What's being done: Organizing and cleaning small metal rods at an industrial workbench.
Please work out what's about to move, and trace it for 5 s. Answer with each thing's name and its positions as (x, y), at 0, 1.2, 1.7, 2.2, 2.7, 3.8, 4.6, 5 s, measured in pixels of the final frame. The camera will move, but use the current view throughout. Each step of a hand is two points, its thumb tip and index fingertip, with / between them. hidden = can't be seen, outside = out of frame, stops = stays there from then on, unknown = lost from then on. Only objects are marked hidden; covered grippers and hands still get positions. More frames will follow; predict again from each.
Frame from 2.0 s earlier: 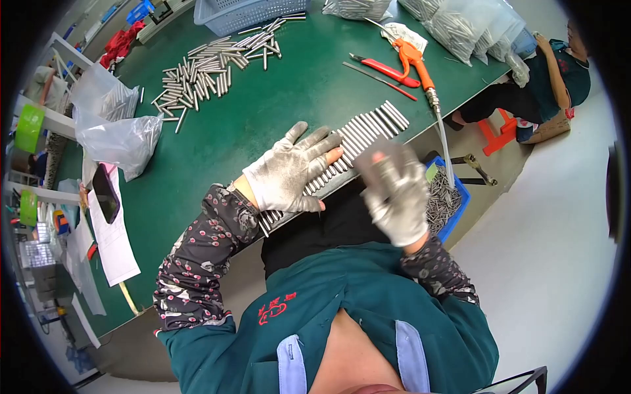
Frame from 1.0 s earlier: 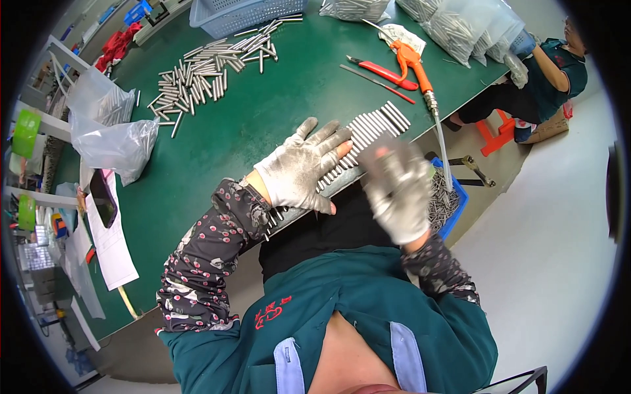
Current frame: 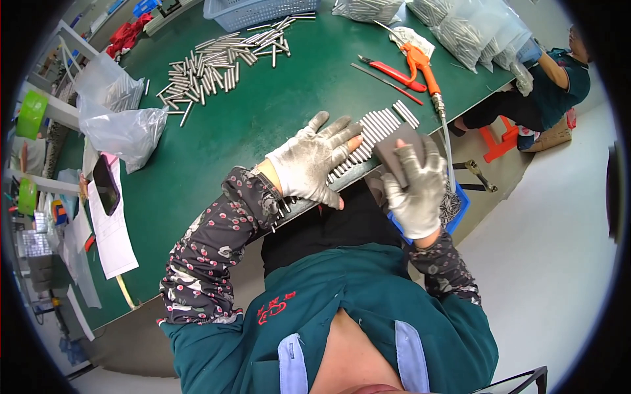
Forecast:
brown sanding block: (401, 153) (352, 183) (351, 175) (359, 166) (375, 169) (316, 201) (325, 73) (325, 73)
row of metal rods: (357, 154) (329, 160) (326, 163) (323, 166) (320, 169) (323, 162) stops
left hand: (342, 211)/(359, 136) (302, 244)/(317, 168) unknown
right hand: (390, 173)/(404, 142) (346, 212)/(354, 172) (348, 199)/(357, 160) (352, 195)/(361, 156) (368, 192)/(382, 155) (325, 232)/(316, 198) (323, 148)/(324, 110) (318, 197)/(319, 184)

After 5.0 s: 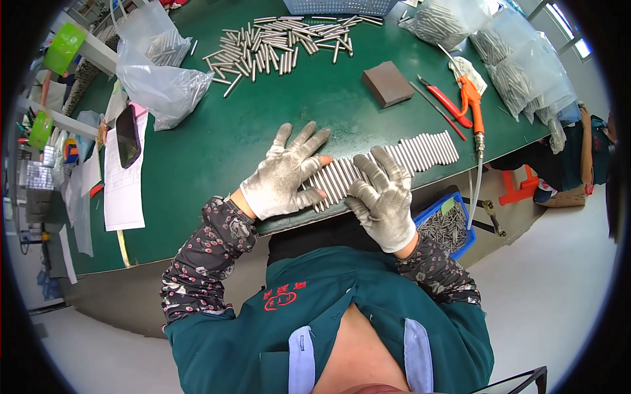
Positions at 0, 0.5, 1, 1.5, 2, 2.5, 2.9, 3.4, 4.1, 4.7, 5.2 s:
brown sanding block: (387, 84) (387, 84) (387, 84) (382, 81) (351, 125) (343, 122) (338, 122) (353, 114) (352, 128) (370, 114) (343, 136)
row of metal rods: (363, 170) (379, 167) (361, 164) stops
small steel rod: hidden (327, 173) (317, 138) (314, 135) (313, 140) (314, 144) (314, 143) (315, 144) (317, 144) (316, 145) (312, 140)
left hand: (326, 200)/(328, 158) (327, 173)/(325, 160) (306, 124)/(302, 125) (301, 122)/(299, 122) (302, 127)/(302, 127) (303, 132)/(302, 130) (305, 135)/(302, 132) (304, 134)/(304, 131) stops
right hand: (350, 202)/(355, 190) (348, 196)/(355, 189) (375, 163)/(385, 147) (372, 98)/(389, 65) (350, 147)/(348, 110) (341, 142)/(337, 106) (335, 143)/(332, 112) (346, 141)/(339, 112) (352, 148)/(348, 121) (370, 135)/(366, 102) (343, 162)/(336, 126)

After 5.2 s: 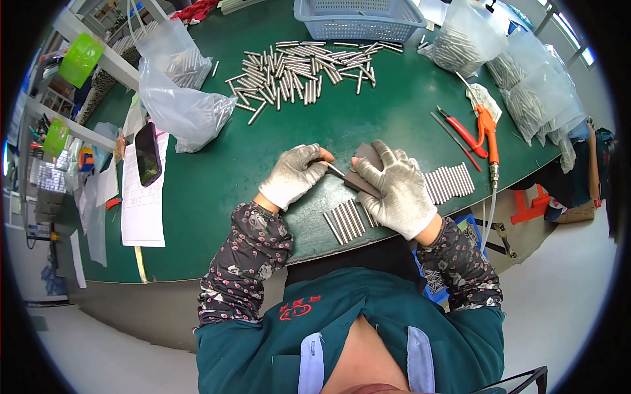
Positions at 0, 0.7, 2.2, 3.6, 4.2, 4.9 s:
brown sanding block: (366, 169) (364, 147) (388, 143) (408, 144) stops
row of metal rods: (377, 211) (377, 211) (377, 211) (395, 209) (387, 208) (387, 211)
left hand: (322, 166)/(326, 161) (324, 166)/(326, 159) (323, 171)/(327, 165) (340, 256)/(328, 191) (328, 247)/(316, 196) (327, 250)/(313, 195)
right hand: (365, 194)/(359, 159) (364, 168)/(361, 135) (388, 164)/(384, 133) (370, 253)/(372, 210) (374, 250)/(377, 210) (404, 224)/(423, 186)

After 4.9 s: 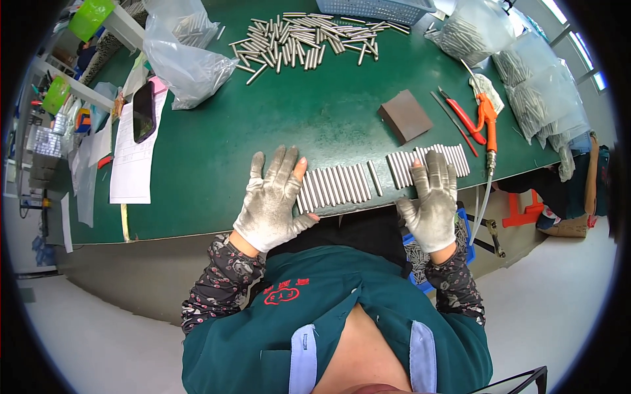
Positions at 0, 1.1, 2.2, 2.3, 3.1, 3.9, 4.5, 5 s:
white cleaning cloth: (487, 93) (487, 93) (481, 94) (480, 93) (404, 118) (312, 174) (300, 179) (347, 135)
row of metal rods: (380, 177) (380, 178) (384, 174) (382, 174) (396, 168) (396, 168) (396, 168) (368, 181)
left hand: (313, 218)/(305, 157) (318, 223)/(308, 160) (386, 228)/(398, 179) (386, 229)/(398, 180) (340, 241)/(356, 228) (336, 252)/(365, 222) (336, 258)/(364, 224) (324, 221)/(300, 161)
right hand: (396, 199)/(418, 163) (426, 190)/(446, 161) (484, 97)/(490, 88) (482, 97)/(488, 89) (426, 131)/(425, 114) (317, 190)/(311, 174) (298, 191)/(294, 177) (337, 135)/(345, 125)

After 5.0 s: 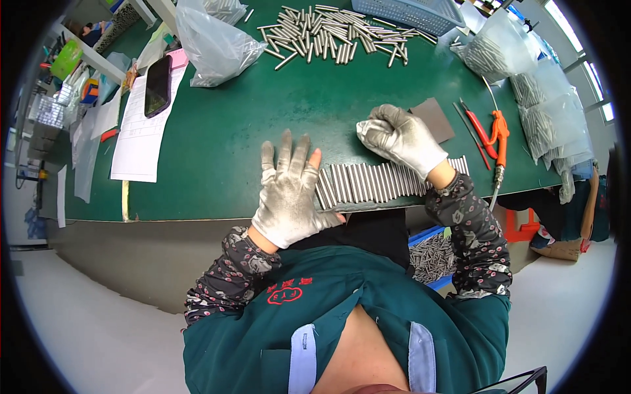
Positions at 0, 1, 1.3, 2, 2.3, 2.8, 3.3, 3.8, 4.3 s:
white cleaning cloth: (371, 133) (371, 140) (356, 155) (383, 140) (398, 142) (389, 151) (387, 150) (386, 151) (360, 151)
row of metal rods: (388, 181) (388, 181) (386, 185) (391, 181) (393, 180) (391, 183) (391, 183) (390, 183) (380, 191)
left hand: (340, 217)/(324, 153) (332, 207)/(327, 165) (330, 209)/(327, 166) (344, 214)/(345, 154) (339, 218)/(342, 158) (345, 203)/(340, 161) (343, 204)/(337, 166) (341, 204)/(338, 167) (345, 206)/(341, 155)
right hand: (363, 132)/(370, 123) (362, 141)/(365, 130) (352, 166)/(350, 157) (375, 142)/(382, 132) (389, 143)/(396, 136) (383, 154)/(388, 141) (382, 154)/(386, 142) (382, 154)/(386, 143) (351, 165)/(356, 154)

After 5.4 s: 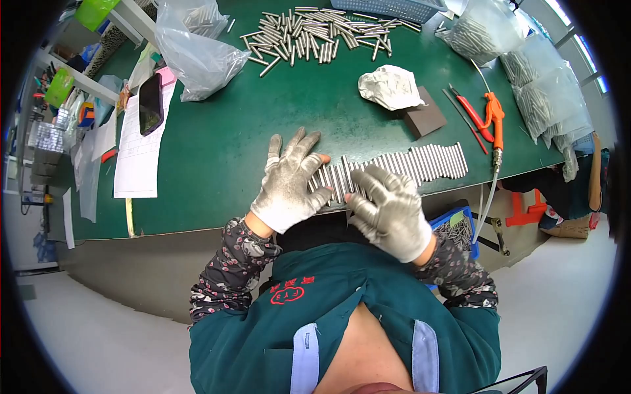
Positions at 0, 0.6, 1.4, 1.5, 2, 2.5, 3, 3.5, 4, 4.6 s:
brown sanding block: (424, 114) (424, 114) (424, 114) (428, 111) (429, 108) (332, 139) (347, 113) (353, 110) (356, 108) (475, 142)
row of metal rods: (387, 167) (387, 171) (374, 176) stops
small steel rod: hidden (330, 181) (313, 146) (313, 145) (315, 145) (309, 144) (316, 149) (318, 148) (318, 150) (339, 181)
left hand: (326, 192)/(324, 163) (322, 175)/(328, 164) (303, 135)/(302, 130) (302, 136)/(301, 130) (303, 137)/(302, 131) (303, 139)/(301, 133) (301, 141)/(301, 136) (302, 142)/(300, 138) (302, 144)/(300, 140) (324, 173)/(324, 162)
right hand: (358, 218)/(353, 196) (352, 224)/(342, 203) (417, 133)/(433, 101) (416, 123)/(439, 92) (429, 126)/(435, 96) (349, 171)/(344, 132) (351, 148)/(348, 116) (349, 150)/(344, 121) (364, 146)/(358, 110) (459, 171)/(476, 138)

